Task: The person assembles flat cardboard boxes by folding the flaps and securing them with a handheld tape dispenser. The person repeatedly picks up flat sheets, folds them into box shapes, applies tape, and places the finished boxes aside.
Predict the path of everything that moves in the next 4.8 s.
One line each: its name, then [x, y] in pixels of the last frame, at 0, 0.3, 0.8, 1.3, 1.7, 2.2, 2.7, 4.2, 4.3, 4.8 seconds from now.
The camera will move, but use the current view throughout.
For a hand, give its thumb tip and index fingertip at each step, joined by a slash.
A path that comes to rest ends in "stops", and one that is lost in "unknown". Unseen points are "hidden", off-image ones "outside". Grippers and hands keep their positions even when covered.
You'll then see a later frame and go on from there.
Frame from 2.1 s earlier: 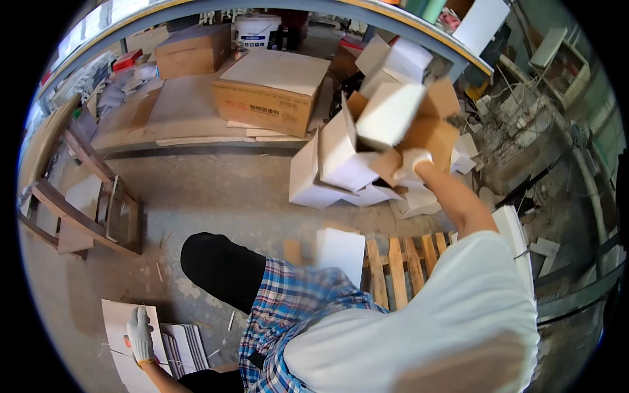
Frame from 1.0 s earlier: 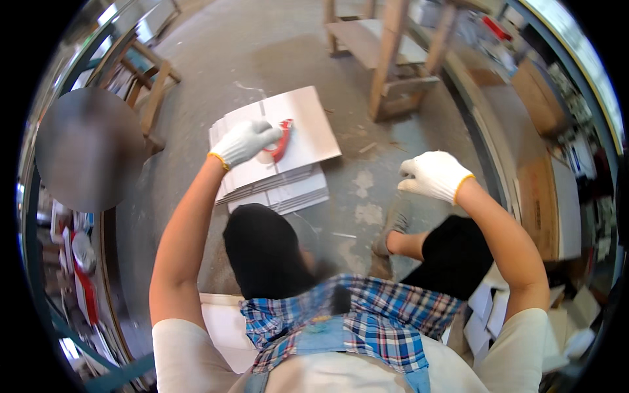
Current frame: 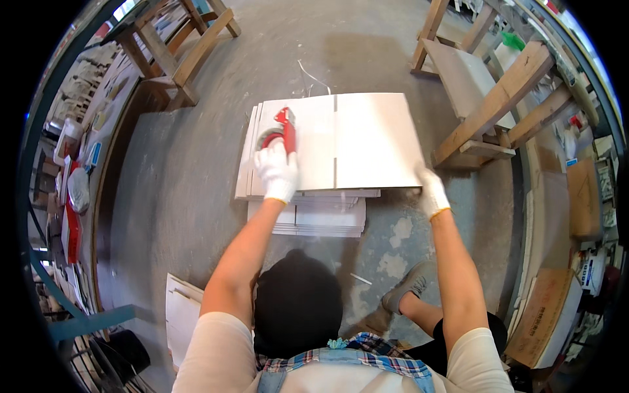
red tape dispenser: [279, 136] [261, 162] [265, 170] stops
white cardboard box with brown inside: [346, 140] [378, 140] [374, 130] [445, 133] [438, 153] [411, 197] [407, 246] [435, 243] [440, 252] [436, 240]
white plastic strap: [314, 79] [314, 79] [314, 79] [414, 185] [255, 129] [310, 175] stops
left hand: [293, 154]/[282, 142] [275, 178]/[266, 173] [356, 172]/[345, 158] [417, 174]/[426, 200] [234, 121]/[253, 126] [423, 201]/[405, 211] [418, 240]/[402, 232] [418, 210]/[428, 178] [424, 230]/[416, 215] [408, 218]/[399, 217]
right hand: [420, 164]/[411, 168] [450, 192]/[439, 193] [446, 207]/[435, 210] [492, 233]/[480, 234] [495, 246]/[484, 246] [443, 280]/[429, 284] [396, 274]/[416, 250] [477, 259]/[478, 253] [483, 254]/[488, 250] [482, 253]/[488, 243]

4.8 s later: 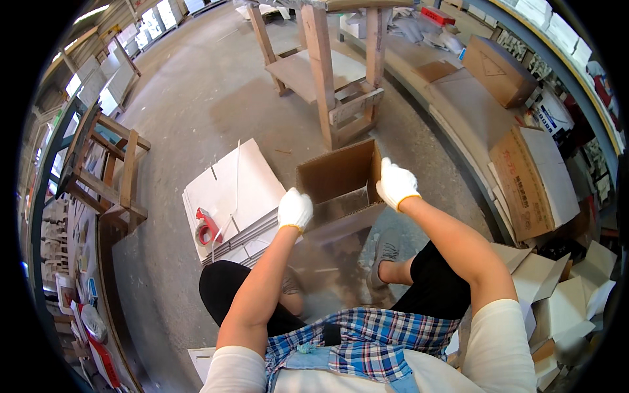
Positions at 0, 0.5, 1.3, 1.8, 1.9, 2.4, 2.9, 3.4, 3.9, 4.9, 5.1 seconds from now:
left hand: [304, 196]/[301, 200] [332, 201]/[311, 189] [327, 199]/[316, 192] [322, 223]/[310, 209] [322, 218]/[311, 201] [323, 206]/[309, 185] [337, 170]/[338, 158] [343, 202]/[344, 186] [311, 178]/[302, 168] [226, 199]/[226, 200] [215, 224]/[209, 228]
right hand: [387, 178]/[389, 167] [367, 200]/[368, 185] [365, 224]/[363, 197] [357, 208]/[362, 199] [353, 201]/[367, 195] [362, 224]/[350, 206] [361, 219]/[350, 207] [364, 218]/[355, 205] [371, 221]/[364, 186] [377, 221]/[364, 185] [382, 223]/[371, 186]

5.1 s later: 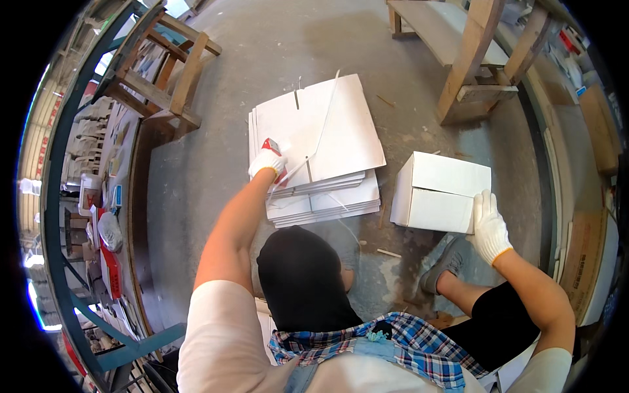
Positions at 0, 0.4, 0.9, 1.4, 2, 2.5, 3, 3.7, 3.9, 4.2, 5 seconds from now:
red tape dispenser: [273, 157] [251, 131] [436, 170] [428, 182] [422, 183] [436, 185] [455, 195] [460, 197] [462, 196] [464, 198] [366, 165]
white cardboard box with brown inside: [444, 193] [446, 192] [449, 195] [464, 202] [464, 201] [464, 201] [464, 201] [442, 209] [441, 206] [437, 199] [446, 196]
left hand: [281, 159]/[273, 161] [252, 127]/[246, 125] [459, 156]/[445, 157] [447, 174]/[435, 172] [438, 173]/[429, 172] [449, 181]/[437, 179] [473, 198]/[449, 187] [483, 197]/[458, 183] [484, 197]/[459, 184] [486, 196]/[461, 182] [393, 169]/[361, 154]
right hand: [471, 238]/[480, 195] [480, 222]/[483, 198] [477, 214]/[480, 198] [479, 178]/[464, 189] [469, 181]/[451, 180] [474, 181]/[466, 181] [502, 195]/[493, 200] [475, 195]/[473, 196] [474, 203]/[473, 204] [472, 193]/[469, 193] [469, 167]/[470, 163]

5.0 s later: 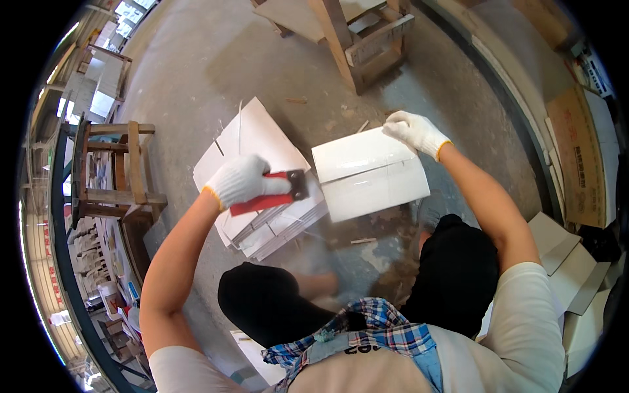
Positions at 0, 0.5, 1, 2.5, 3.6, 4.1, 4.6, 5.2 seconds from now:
red tape dispenser: [270, 193] [269, 197] [258, 202] [269, 178] [254, 178] stops
white cardboard box with brown inside: [371, 174] [355, 178] [341, 188] [340, 189] [372, 157] [375, 150] [381, 146] [377, 151]
left hand: [288, 187]/[261, 185] [282, 191]/[260, 192] [269, 200]/[248, 195] [270, 172]/[262, 178] [303, 150]/[321, 159] [337, 147]/[335, 143] [331, 145]/[335, 145] [323, 151]/[323, 161]
right hand: [385, 130]/[391, 122] [384, 140]/[367, 134] [361, 156]/[359, 145] [357, 151]/[357, 135] [440, 124]/[428, 128] [414, 140]/[419, 132] [431, 135]/[423, 138] [431, 141]/[429, 154]

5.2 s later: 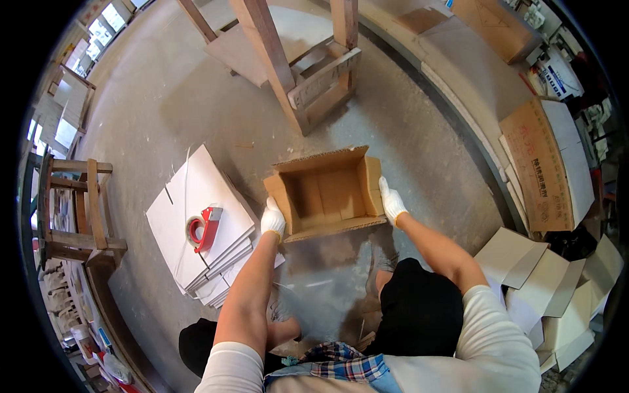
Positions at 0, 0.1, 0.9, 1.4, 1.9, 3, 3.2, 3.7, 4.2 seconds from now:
white cardboard box with brown inside: [325, 194] [332, 192] [321, 174] [325, 191] [325, 194] [326, 183] [325, 182] [362, 194] [599, 210]
left hand: [271, 197]/[273, 206] [275, 194]/[271, 201] [301, 195]/[284, 195] [291, 187]/[289, 180] [272, 196]/[279, 191] [301, 197]/[288, 188] [298, 200]/[294, 186] [282, 181]/[270, 159] [265, 227]/[255, 196]
right hand: [380, 178]/[379, 190] [396, 180]/[387, 186] [403, 169]/[405, 163] [351, 172]/[358, 164] [375, 168]/[360, 174] [371, 177]/[375, 186] [374, 184]/[374, 191] [392, 206]/[389, 207] [596, 255]/[594, 243]

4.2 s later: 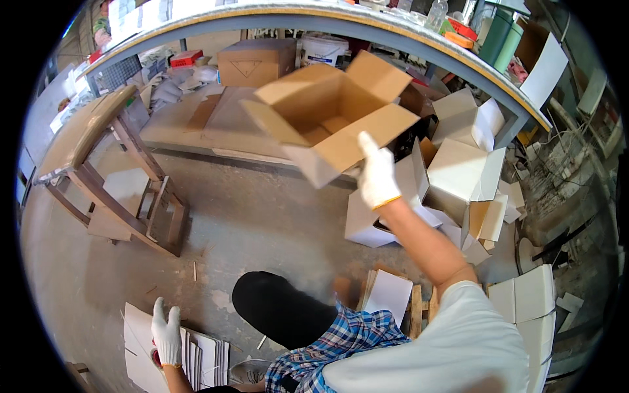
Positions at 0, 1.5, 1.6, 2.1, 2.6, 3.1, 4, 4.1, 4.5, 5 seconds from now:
red tape dispenser: [156, 358] [156, 358] [157, 357] [162, 356] [157, 342] outside outside outside outside outside
white cardboard box with brown inside: [331, 116] [398, 104] [395, 122] hidden hidden hidden hidden hidden hidden hidden
flat white cardboard box blank: [147, 349] [147, 349] [147, 349] [147, 349] [147, 349] [161, 361] [149, 367] [143, 356] [126, 310] [120, 345]
left hand: [174, 309]/[162, 299] [164, 322]/[154, 313] [135, 327]/[130, 322] [170, 371]/[167, 372] [166, 348]/[158, 344] outside outside outside [177, 392]/outside [86, 334]/[61, 323]
right hand: [364, 134]/[360, 131] [386, 126]/[386, 129] [371, 149]/[368, 153] [199, 262]/[201, 260] [185, 312]/[177, 295] [184, 328]/[185, 323] [156, 341]/[164, 342] [142, 318]/[149, 321] [144, 269]/[151, 270] [135, 316]/[136, 316]

